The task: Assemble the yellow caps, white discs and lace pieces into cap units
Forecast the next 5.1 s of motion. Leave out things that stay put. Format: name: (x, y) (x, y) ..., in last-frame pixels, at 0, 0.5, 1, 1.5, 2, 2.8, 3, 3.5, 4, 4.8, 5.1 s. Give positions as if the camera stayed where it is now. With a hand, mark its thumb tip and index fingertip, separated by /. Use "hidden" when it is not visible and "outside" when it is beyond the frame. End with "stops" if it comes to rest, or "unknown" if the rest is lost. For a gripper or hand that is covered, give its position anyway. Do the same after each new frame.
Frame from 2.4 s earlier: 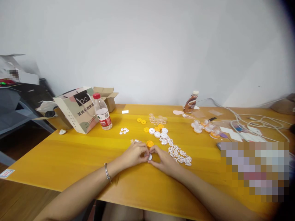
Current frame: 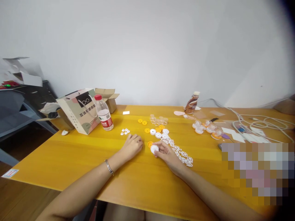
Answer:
white plastic disc: (154, 149) (155, 149) (153, 151) (151, 153) (151, 154) (160, 140) (166, 135) (167, 136) (159, 141) (158, 146) (159, 146)
yellow cap: (150, 144) (150, 144) (150, 144) (150, 144) (150, 144) (150, 144) (150, 144) (153, 145) (153, 139) (156, 145) (157, 146)
left hand: (143, 145)/(142, 147) (145, 151)/(144, 152) (149, 150)/(151, 150) (151, 151)/(154, 147) (150, 151)/(150, 147) (148, 138)/(149, 137) (154, 132)/(155, 131) (155, 149)/(157, 143) (152, 140)/(154, 134) (155, 148)/(158, 141) (155, 149)/(159, 142)
right hand: (153, 151)/(154, 145) (154, 151)/(153, 145) (153, 152)/(149, 146) (151, 155)/(150, 148) (151, 156)/(152, 147) (160, 143)/(162, 137) (165, 138)/(169, 132) (165, 139)/(169, 133) (158, 145)/(159, 137) (158, 150)/(156, 143) (157, 150)/(156, 141)

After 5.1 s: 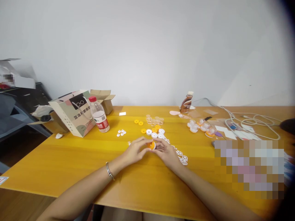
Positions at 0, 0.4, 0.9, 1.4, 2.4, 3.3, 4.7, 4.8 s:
yellow cap: (152, 145) (151, 146) (151, 146) (151, 147) (141, 158) (148, 140) (152, 147) (152, 146)
left hand: (150, 149)/(155, 141) (151, 149)/(153, 143) (151, 149)/(154, 143) (150, 150)/(155, 143) (140, 163)/(144, 157) (147, 143)/(151, 136) (150, 150)/(156, 142) (150, 149)/(156, 142)

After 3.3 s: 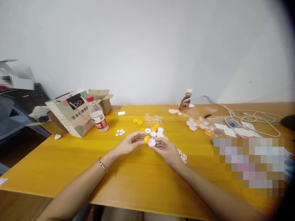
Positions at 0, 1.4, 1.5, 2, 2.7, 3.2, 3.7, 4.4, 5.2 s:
white plastic disc: (152, 142) (152, 147) (152, 146) (152, 147) (151, 144) (149, 147) (149, 151) (149, 148) (152, 142)
yellow cap: (147, 139) (150, 146) (150, 145) (149, 146) (145, 141) (142, 158) (142, 158) (142, 158) (146, 140)
left hand: (145, 142)/(149, 134) (148, 149)/(154, 141) (148, 148)/(154, 141) (148, 149)/(154, 142) (145, 147)/(149, 139) (145, 148)/(149, 145) (144, 151)/(148, 150) (145, 152)/(148, 149) (145, 144)/(146, 136)
right hand: (151, 146)/(151, 141) (149, 150)/(149, 142) (150, 150)/(149, 141) (150, 151)/(150, 142) (150, 148)/(150, 141) (150, 151)/(148, 143) (149, 155)/(145, 146) (150, 153)/(146, 143) (152, 146)/(153, 139)

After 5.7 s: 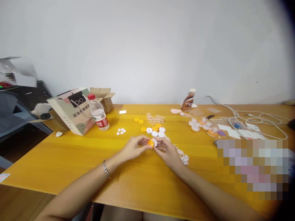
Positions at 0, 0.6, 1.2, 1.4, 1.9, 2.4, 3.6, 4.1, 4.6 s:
white plastic disc: (155, 143) (155, 144) (152, 145) (151, 148) (151, 149) (152, 147) (154, 142) (152, 145) (153, 147)
yellow cap: (151, 144) (151, 143) (142, 160) (142, 160) (142, 160) (142, 160) (149, 141) (150, 143) (150, 145)
left hand: (151, 147)/(151, 142) (151, 146)/(151, 140) (148, 157)/(148, 152) (149, 149)/(150, 148) (148, 151)/(147, 151) (148, 151)/(151, 148) (150, 145)/(148, 138) (151, 145)/(149, 144) (152, 149)/(152, 143)
right hand: (153, 148)/(153, 141) (153, 149)/(153, 143) (153, 147)/(152, 141) (151, 149)/(150, 144) (151, 150)/(152, 147) (153, 148)/(152, 144) (153, 146)/(155, 142) (154, 150)/(150, 146) (154, 151)/(152, 147)

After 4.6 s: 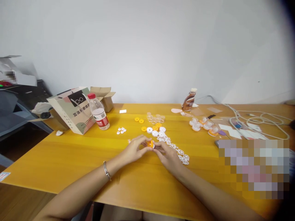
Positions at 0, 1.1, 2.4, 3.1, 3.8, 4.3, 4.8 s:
yellow cap: (151, 145) (147, 160) stops
white lace piece: hidden hidden (146, 138) (150, 141) (153, 145) (163, 137) (160, 138)
white lace piece: hidden (171, 146) (159, 139) (155, 141) (154, 146) (163, 137) (160, 138)
left hand: (152, 149)/(152, 142) (163, 144)/(163, 144) (148, 139)/(150, 134) (151, 142)/(153, 136) (152, 145)/(157, 140) (166, 163)/(164, 159) (158, 157)/(164, 153)
right hand: (154, 150)/(152, 146) (171, 145)/(173, 146) (161, 138)/(162, 137) (157, 143)/(154, 141) (156, 144)/(153, 144) (162, 136)/(162, 133) (159, 139)/(159, 135)

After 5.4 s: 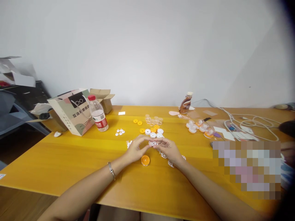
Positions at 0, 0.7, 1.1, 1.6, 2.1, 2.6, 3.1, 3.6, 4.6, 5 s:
yellow cap: (146, 160) (146, 160) (146, 160) (146, 160) (147, 159) (152, 146) (156, 142) (155, 145) (154, 147) (154, 148)
white lace piece: (156, 144) (150, 145) (147, 146) (145, 156) (147, 156) (153, 145) (155, 139) (152, 142) (151, 145) (151, 145)
white lace piece: (156, 144) (150, 145) (147, 146) (145, 156) (147, 156) (153, 145) (155, 139) (152, 142) (151, 145) (151, 145)
white lace piece: (151, 144) (149, 145) (147, 146) (145, 156) (147, 156) (153, 145) (155, 139) (152, 142) (151, 145) (151, 145)
clear plastic dome: hidden hidden hidden hidden hidden hidden (143, 121) (151, 140) (150, 144) (150, 144)
left hand: (151, 145)/(154, 141) (154, 148)/(157, 141) (148, 147)/(154, 144) (146, 158)/(148, 156) (147, 157)/(150, 154) (147, 122)/(151, 115) (145, 121)/(145, 117) (152, 143)/(153, 136) (151, 146)/(155, 138) (150, 150)/(156, 141)
right hand: (154, 146)/(153, 141) (154, 144)/(154, 140) (151, 153)/(152, 143) (146, 164)/(148, 156) (148, 161)/(149, 156) (151, 151)/(152, 143) (154, 145)/(155, 139) (151, 148)/(150, 142) (151, 150)/(149, 147) (151, 151)/(149, 152)

